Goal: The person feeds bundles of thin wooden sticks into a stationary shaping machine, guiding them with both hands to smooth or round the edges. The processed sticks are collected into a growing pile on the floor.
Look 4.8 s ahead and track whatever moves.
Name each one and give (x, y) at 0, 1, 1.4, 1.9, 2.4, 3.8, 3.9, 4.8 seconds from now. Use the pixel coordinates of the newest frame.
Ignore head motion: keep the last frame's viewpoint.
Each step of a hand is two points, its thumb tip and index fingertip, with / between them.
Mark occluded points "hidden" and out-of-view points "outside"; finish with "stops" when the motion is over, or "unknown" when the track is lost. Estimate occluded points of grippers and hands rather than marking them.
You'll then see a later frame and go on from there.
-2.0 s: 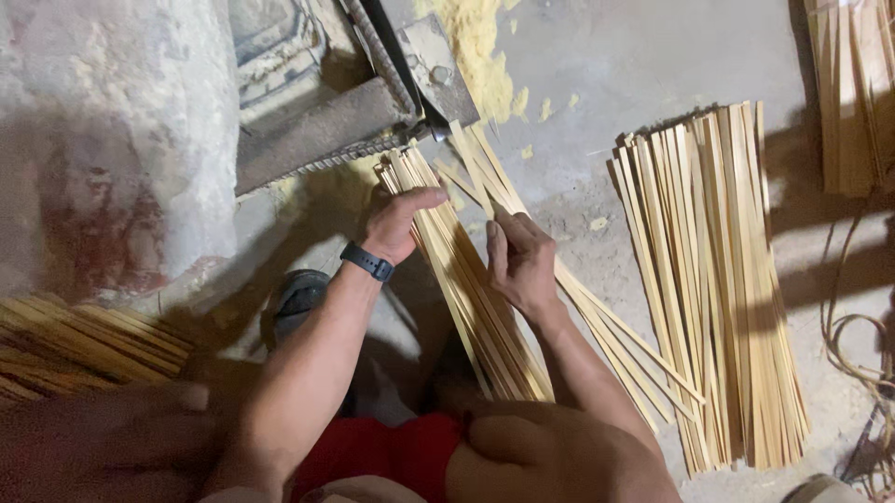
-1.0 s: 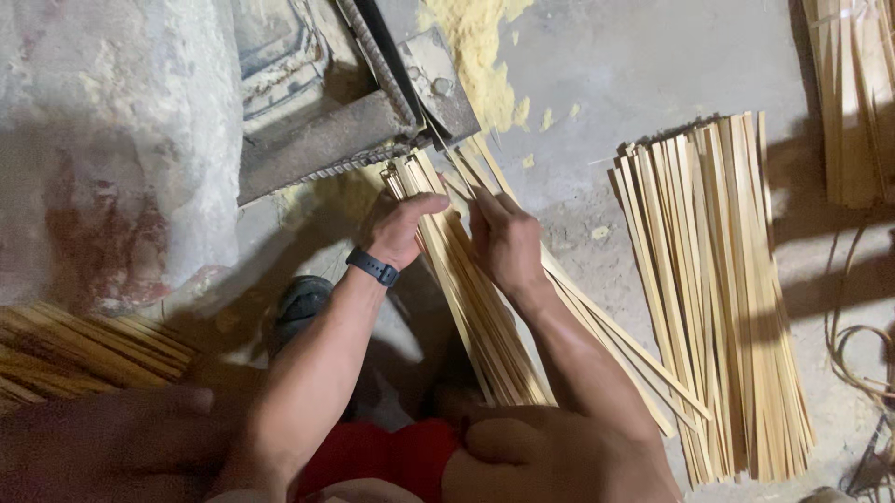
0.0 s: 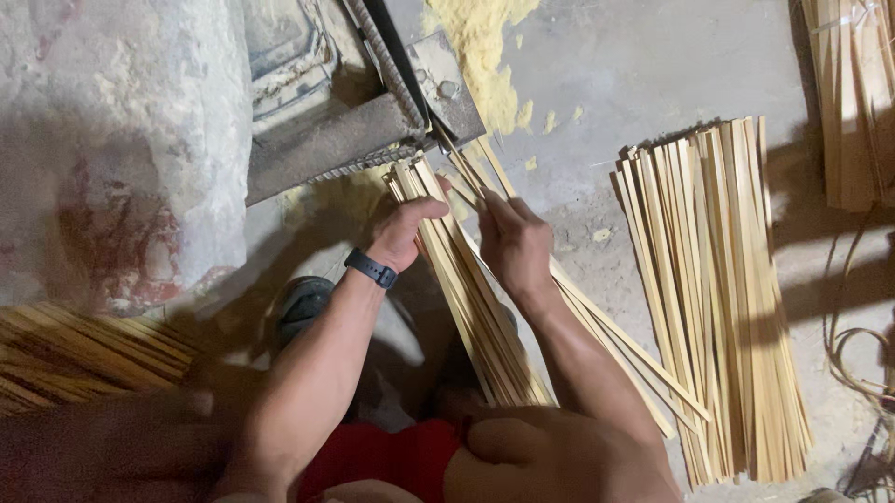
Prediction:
thin wooden stick: hidden hidden hidden (512, 263) (494, 230) hidden hidden hidden
thin wooden stick: hidden hidden hidden hidden hidden (490, 274) (507, 266) hidden
right hand: (481, 206)/(478, 196) (500, 233)/(492, 224) (459, 184)/(460, 179) (488, 239)/(486, 212) (459, 202)/(464, 165) (487, 250)/(484, 241) (495, 247)/(488, 240) (489, 255)/(499, 227)

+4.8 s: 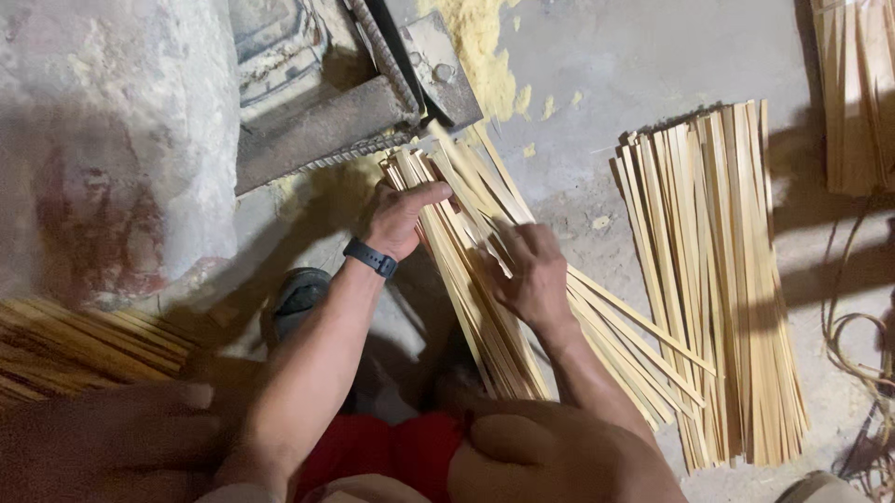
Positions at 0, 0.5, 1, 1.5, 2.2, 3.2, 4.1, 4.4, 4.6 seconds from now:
thin wooden stick: (509, 249) (493, 221) hidden hidden hidden hidden hidden hidden hidden
thin wooden stick: hidden hidden (510, 254) (494, 224) hidden hidden hidden hidden hidden
thin wooden stick: hidden hidden hidden hidden hidden hidden (513, 235) (490, 216) (506, 233)
left hand: (441, 193)/(446, 181) (431, 188)/(444, 187) (448, 189)/(448, 174) (436, 198)/(442, 187) (448, 192)/(455, 182) (420, 194)/(434, 170) (433, 183)/(447, 175) (424, 178)/(433, 171) (436, 180)/(438, 177)
right hand: (487, 245)/(497, 216) (469, 180)/(462, 174) (489, 230)/(488, 204) (467, 185)/(461, 156) (491, 242)/(491, 239) (472, 181)/(467, 180) (488, 210)/(485, 196) (459, 168)/(454, 148) (489, 206)/(484, 186)

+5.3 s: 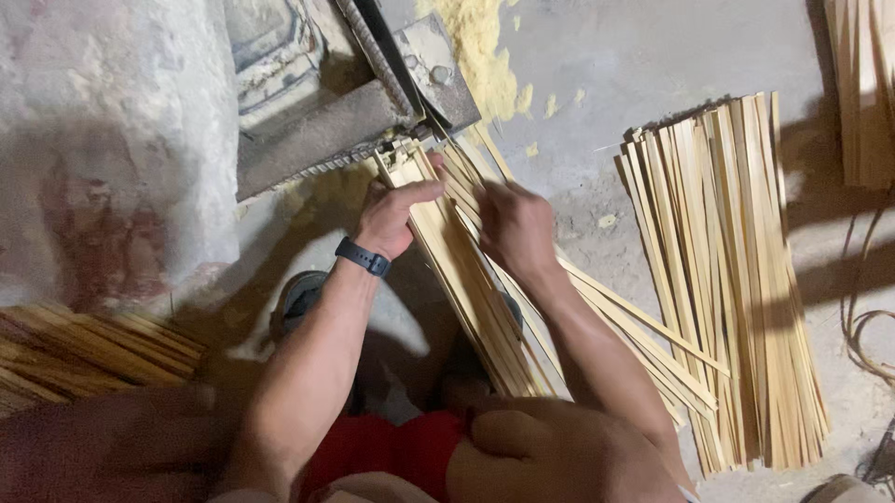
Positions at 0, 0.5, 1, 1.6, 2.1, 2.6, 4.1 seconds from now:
thin wooden stick: hidden hidden hidden hidden (502, 253) (522, 245) hidden
left hand: (436, 189)/(438, 165) (441, 186)/(446, 173) (442, 180)/(443, 175) (441, 192)/(440, 174) (446, 191)/(450, 180) (437, 188)/(439, 179) (433, 199)/(435, 170)
right hand: (480, 189)/(480, 193) (490, 212)/(485, 199) (487, 218)/(492, 192) (467, 182)/(466, 190) (487, 243)/(487, 246) (497, 220)/(497, 201) (487, 197)/(482, 197)

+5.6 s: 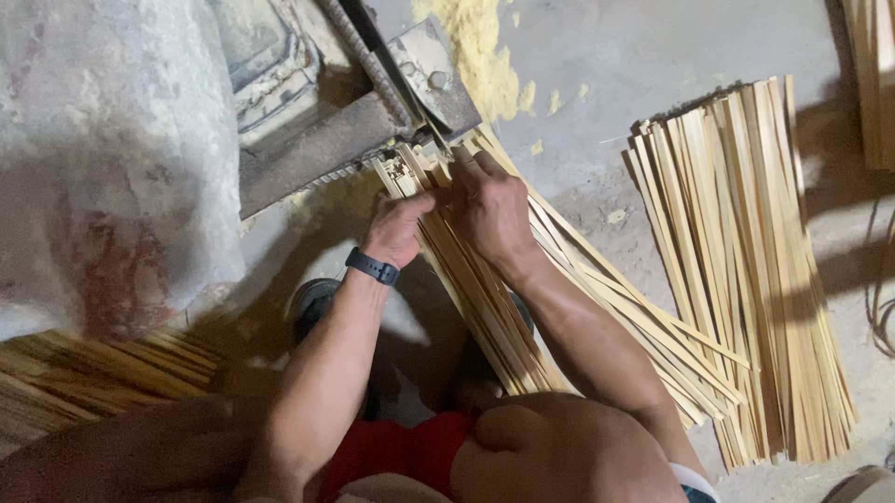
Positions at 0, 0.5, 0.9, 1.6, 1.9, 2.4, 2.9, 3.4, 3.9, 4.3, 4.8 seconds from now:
thin wooden stick: (487, 210) (593, 225) stops
thin wooden stick: hidden (504, 250) (490, 222) hidden hidden hidden hidden hidden hidden hidden hidden
thin wooden stick: hidden hidden hidden hidden hidden (516, 250) (494, 215) (514, 232) hidden hidden hidden
thin wooden stick: hidden hidden hidden hidden hidden hidden hidden hidden hidden (533, 251) (500, 224)
left hand: (434, 197)/(441, 186) (445, 191)/(455, 182) (434, 196)/(439, 186) (440, 198)/(444, 176) (449, 198)/(443, 194) (441, 199)/(442, 182) (433, 193)/(436, 178) (449, 197)/(450, 177) (454, 197)/(452, 188) (436, 197)/(445, 178) (438, 199)/(432, 176)
right hand: (457, 182)/(455, 156) (493, 239)/(488, 228) (458, 179)/(464, 190) (477, 190)/(468, 180) (483, 202)/(478, 181) (495, 221)/(487, 214) (458, 180)/(457, 179) (492, 208)/(485, 193) (496, 232)/(498, 208) (517, 232)/(501, 238) (475, 202)/(469, 179)

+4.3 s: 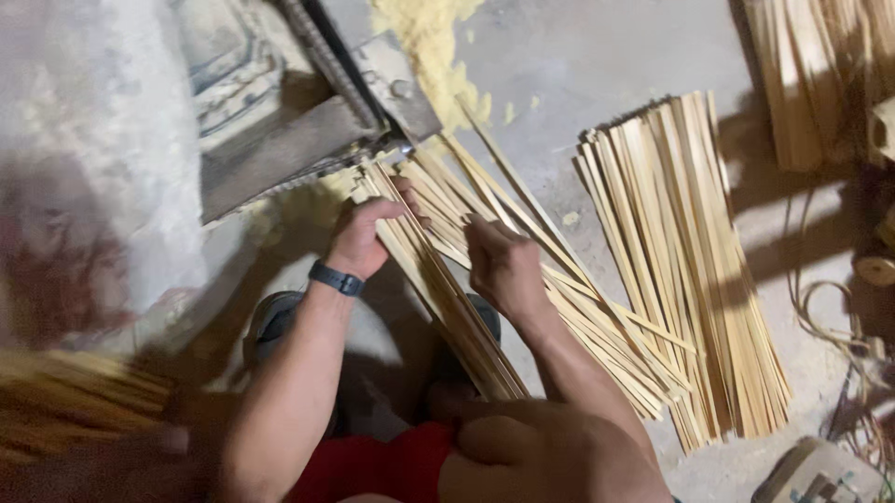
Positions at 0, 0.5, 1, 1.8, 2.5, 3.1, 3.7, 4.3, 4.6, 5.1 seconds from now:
thin wooden stick: (496, 253) (464, 227) hidden hidden hidden hidden hidden hidden hidden hidden
thin wooden stick: hidden hidden (473, 273) (458, 221) hidden hidden hidden hidden hidden hidden
thin wooden stick: hidden hidden hidden hidden (465, 227) (480, 241) hidden hidden hidden hidden
thin wooden stick: hidden hidden hidden hidden hidden hidden (471, 273) (480, 230) hidden hidden
thin wooden stick: hidden hidden hidden hidden hidden hidden hidden hidden (484, 260) (488, 242)
left hand: (401, 203)/(409, 185) (402, 206)/(396, 183) (410, 203)/(406, 186) (400, 194)/(401, 181) (410, 201)/(394, 194) (416, 204)/(414, 196) (418, 204)/(420, 192) (413, 200)/(408, 204) (422, 196)/(421, 192) (413, 207)/(412, 203)
right hand: (481, 235)/(466, 242) (439, 207)/(432, 185) (459, 252)/(460, 230) (418, 188)/(428, 185) (432, 194)/(426, 180) (461, 214)/(455, 203) (460, 242)/(461, 226) (448, 200)/(443, 179) (452, 238)/(455, 215) (456, 217)/(455, 196)

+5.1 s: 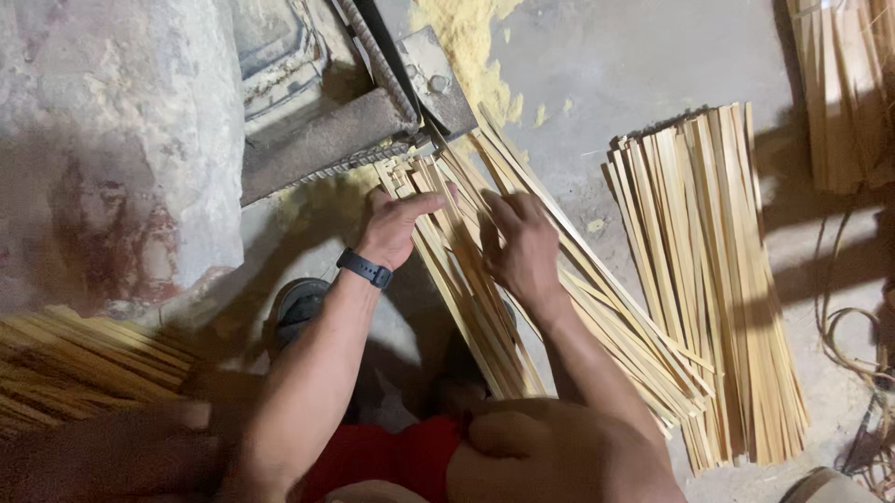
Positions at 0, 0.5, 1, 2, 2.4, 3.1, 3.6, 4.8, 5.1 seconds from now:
thin wooden stick: hidden hidden (506, 248) (490, 227) hidden hidden hidden hidden hidden
thin wooden stick: hidden hidden hidden hidden (494, 280) (513, 244) hidden hidden hidden
left hand: (439, 203)/(437, 199) (441, 195)/(444, 186) (435, 191)/(433, 194) (436, 197)/(439, 180) (442, 190)/(440, 183) (443, 196)/(439, 188) (430, 192)/(434, 181) (436, 211)/(440, 181) (450, 205)/(438, 206)
right hand: (481, 215)/(482, 195) (487, 217)/(487, 202) (482, 211)/(479, 214) (454, 189)/(453, 183) (484, 230)/(491, 209) (478, 212)/(481, 192) (488, 234)/(488, 224) (469, 189)/(458, 186) (498, 233)/(496, 209)

